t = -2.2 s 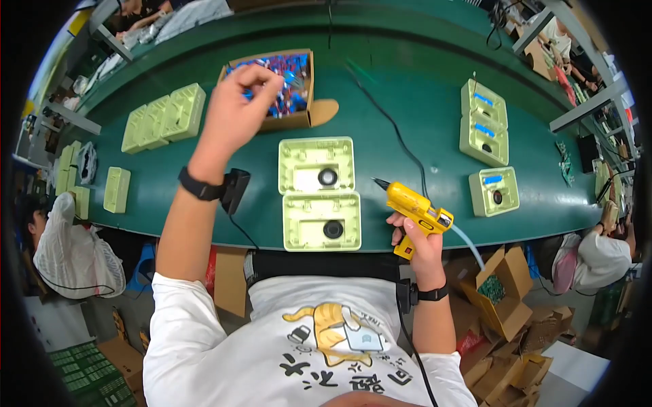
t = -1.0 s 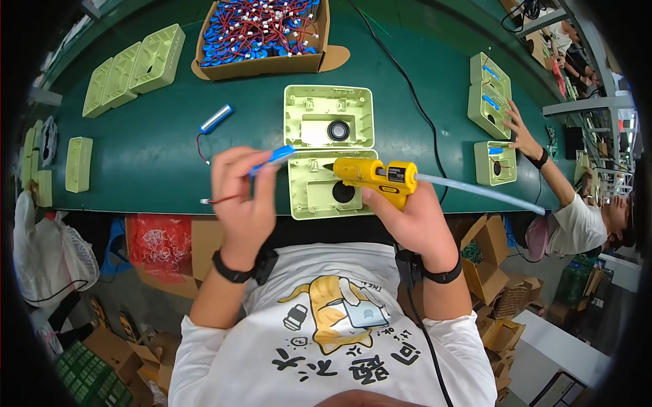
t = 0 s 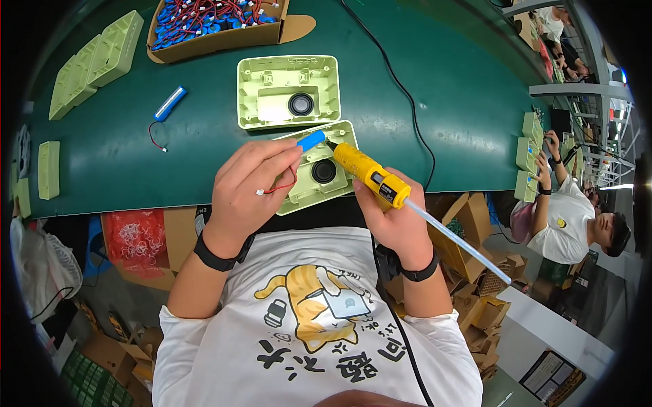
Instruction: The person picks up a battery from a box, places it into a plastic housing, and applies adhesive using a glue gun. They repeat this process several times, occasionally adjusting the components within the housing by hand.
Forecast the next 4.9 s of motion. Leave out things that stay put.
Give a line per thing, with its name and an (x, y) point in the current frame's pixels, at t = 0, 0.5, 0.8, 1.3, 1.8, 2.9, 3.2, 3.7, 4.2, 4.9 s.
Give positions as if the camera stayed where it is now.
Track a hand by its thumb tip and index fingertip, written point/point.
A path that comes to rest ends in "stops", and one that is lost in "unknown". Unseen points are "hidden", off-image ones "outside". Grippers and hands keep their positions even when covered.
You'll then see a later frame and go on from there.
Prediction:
yellow hot glue gun: (371, 174) (376, 174) (381, 173) (372, 176) (373, 181) (342, 193) (344, 196) (356, 197) (348, 196) (349, 194)
left hand: (289, 166)/(298, 151) (286, 166)/(294, 153) (288, 167)/(296, 155) (287, 179)/(288, 156) (295, 206)/(297, 160) (295, 199)/(285, 174) (293, 198)/(284, 177) (297, 197)/(285, 176) (304, 197)/(280, 172) (306, 198)/(280, 171)
right hand: (357, 187)/(363, 184) (358, 189)/(363, 178) (364, 189)/(366, 179) (357, 193)/(358, 189) (357, 193)/(356, 185) (329, 215)/(328, 204) (328, 214)/(329, 206) (338, 217)/(334, 210) (333, 219)/(333, 212) (332, 213)/(332, 201)

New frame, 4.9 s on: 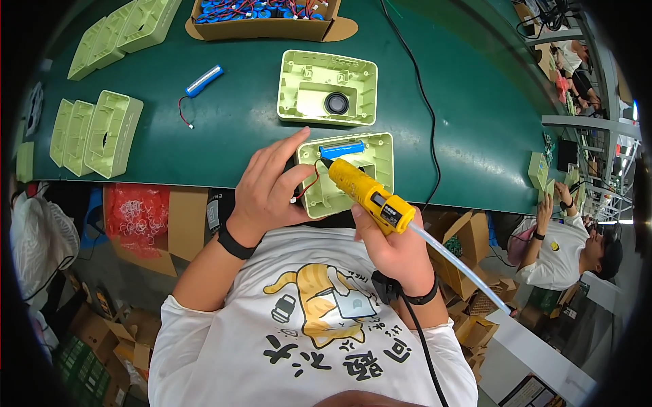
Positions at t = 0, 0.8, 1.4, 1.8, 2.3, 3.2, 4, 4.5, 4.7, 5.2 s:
yellow hot glue gun: (371, 195) (374, 193) (386, 200) (405, 208) (411, 215) (409, 210) (406, 202) (406, 199) (408, 198) (402, 203)
light green plastic housing: (345, 174) (344, 172) (338, 170) (341, 177) (341, 184) (338, 184) (334, 184) stops
blue battery with wire lead: (341, 150) (342, 151) (346, 158) (394, 179) (412, 190) (405, 186) (398, 179) (394, 175) stops
left hand: (326, 194)/(309, 164) (330, 195)/(309, 163) (328, 198)/(312, 166) (340, 212)/(345, 187) (344, 222)/(346, 194) (337, 219)/(336, 187) unknown
right hand: (352, 212)/(353, 200) (357, 209)/(356, 204) (368, 214)/(363, 196) (383, 223)/(385, 203) (389, 230)/(394, 223) (387, 228)/(389, 214) (387, 218)/(385, 202) (389, 216)/(386, 200) (390, 216)/(389, 200) (382, 220)/(379, 204)

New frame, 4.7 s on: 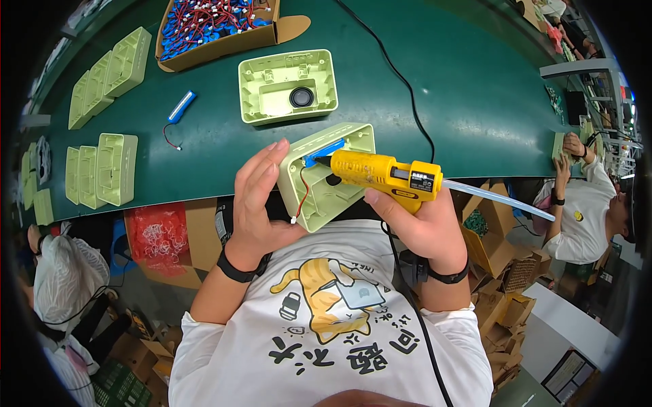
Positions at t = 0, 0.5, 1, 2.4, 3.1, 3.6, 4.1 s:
yellow hot glue gun: (386, 175) (380, 181) (378, 181) (452, 138) (364, 123) (333, 126) (340, 120)
light green plastic housing: (327, 176) (325, 175) (323, 174) (528, 106) stops
light green plastic housing: (288, 86) (288, 86) (288, 86) (297, 105) (296, 122) (307, 132) (304, 130)
blue battery with wire lead: (324, 152) (321, 151) (318, 150) hidden hidden (528, 83) (528, 83)
right hand: (369, 198)/(366, 181) (361, 202)/(357, 186) (361, 200)/(359, 177) (435, 143)/(421, 146) (355, 136)/(340, 133) (319, 143)/(318, 146) (328, 134)/(323, 136)

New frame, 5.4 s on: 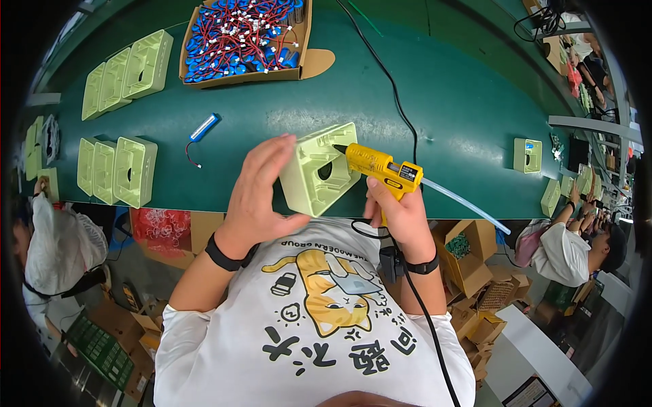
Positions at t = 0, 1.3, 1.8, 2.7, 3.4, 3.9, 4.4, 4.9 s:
yellow hot glue gun: (385, 169) (383, 168) (372, 174) (371, 178) (372, 178) (347, 178) (337, 176) (343, 179)
blue battery with wire lead: (205, 127) (317, 144) (315, 143) (315, 148) (316, 147) (308, 148) stops
left hand: (309, 206)/(297, 144) (307, 155)/(305, 146) (300, 153)/(301, 146) (301, 151)/(304, 137) (304, 151)/(307, 137) (301, 179)/(289, 137) (305, 195)/(294, 157) (306, 194)/(297, 162)
right hand: (369, 181)/(362, 174) (369, 177)/(361, 163) (358, 184)/(354, 182) (354, 189)/(354, 186) (354, 186)/(358, 184) (340, 190)/(344, 184) (324, 190)/(331, 185) (329, 190)/(336, 184)

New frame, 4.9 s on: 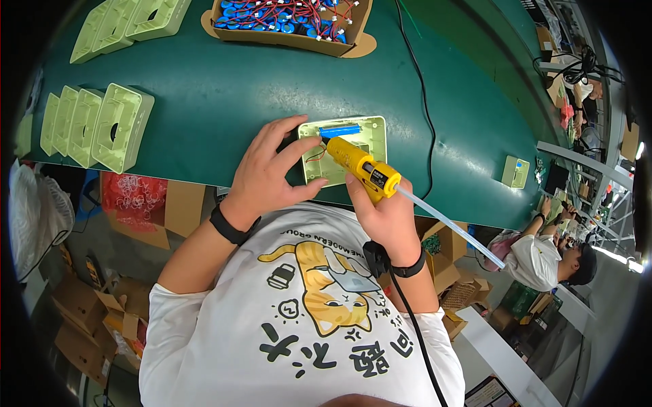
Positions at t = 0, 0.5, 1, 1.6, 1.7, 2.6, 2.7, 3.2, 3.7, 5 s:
yellow hot glue gun: (364, 168) (373, 166) (424, 195) (460, 203) (453, 191) (434, 166) (435, 168) (432, 168) (442, 160) (392, 173)
light green plastic housing: (342, 152) (341, 150) (399, 149) (508, 183) stops
light green plastic housing: (122, 127) (122, 127) (122, 127) (122, 127) (122, 127) (189, 103) (225, 101) (349, 108) stops
light green plastic housing: (86, 127) (86, 127) (86, 127) (86, 127) (86, 127) (147, 149) (179, 164) (332, 172) stops
blue battery with wire lead: (340, 130) (339, 130) (403, 133) (512, 175) stops
left hand: (318, 177)/(318, 142) (316, 180)/(313, 139) (352, 180)/(350, 113) (339, 137)/(345, 120) (247, 111)/(243, 100) (163, 125)/(171, 113) (192, 130)/(195, 121) (331, 97)/(325, 92) outside (208, 96)/(211, 85)
right hand: (349, 177)/(354, 171) (355, 176)/(359, 168) (404, 207)/(393, 196) (449, 206)/(434, 199) (447, 195)/(434, 190) (426, 171)/(417, 167) (427, 170)/(417, 166) (426, 170)/(415, 167) (431, 161)/(422, 156) (381, 185)/(374, 174)

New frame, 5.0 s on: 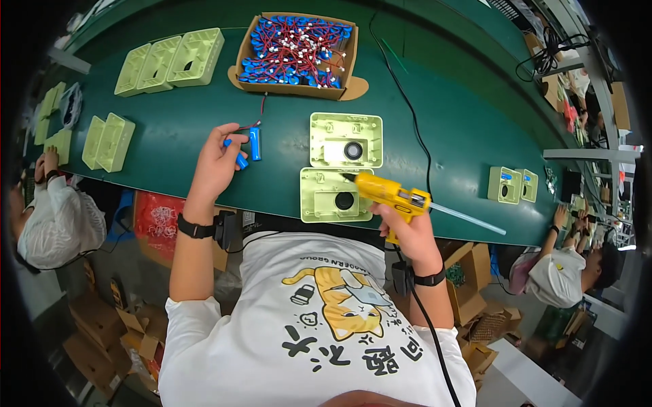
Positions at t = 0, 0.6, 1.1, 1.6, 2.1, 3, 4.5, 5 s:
yellow hot glue gun: (393, 194) (358, 189) (385, 197) (378, 210) (375, 214) (381, 215) (381, 216) (386, 219)
blue battery with wire lead: (236, 155) (238, 168) (314, 183) (334, 179) (333, 180) (338, 179) (333, 186) (338, 181)
left hand: (237, 138)/(239, 130) (227, 177)/(226, 165) (300, 191)/(299, 179) (327, 190)/(322, 181) (326, 190)/(322, 183) (328, 189)/(326, 181) (312, 232)/(328, 189) (314, 222)/(328, 186)
right hand: (383, 205)/(379, 198) (349, 203)/(352, 191) (370, 206)/(372, 204) (367, 217)/(372, 216) (364, 225)/(371, 227) (368, 224)/(374, 223) stops

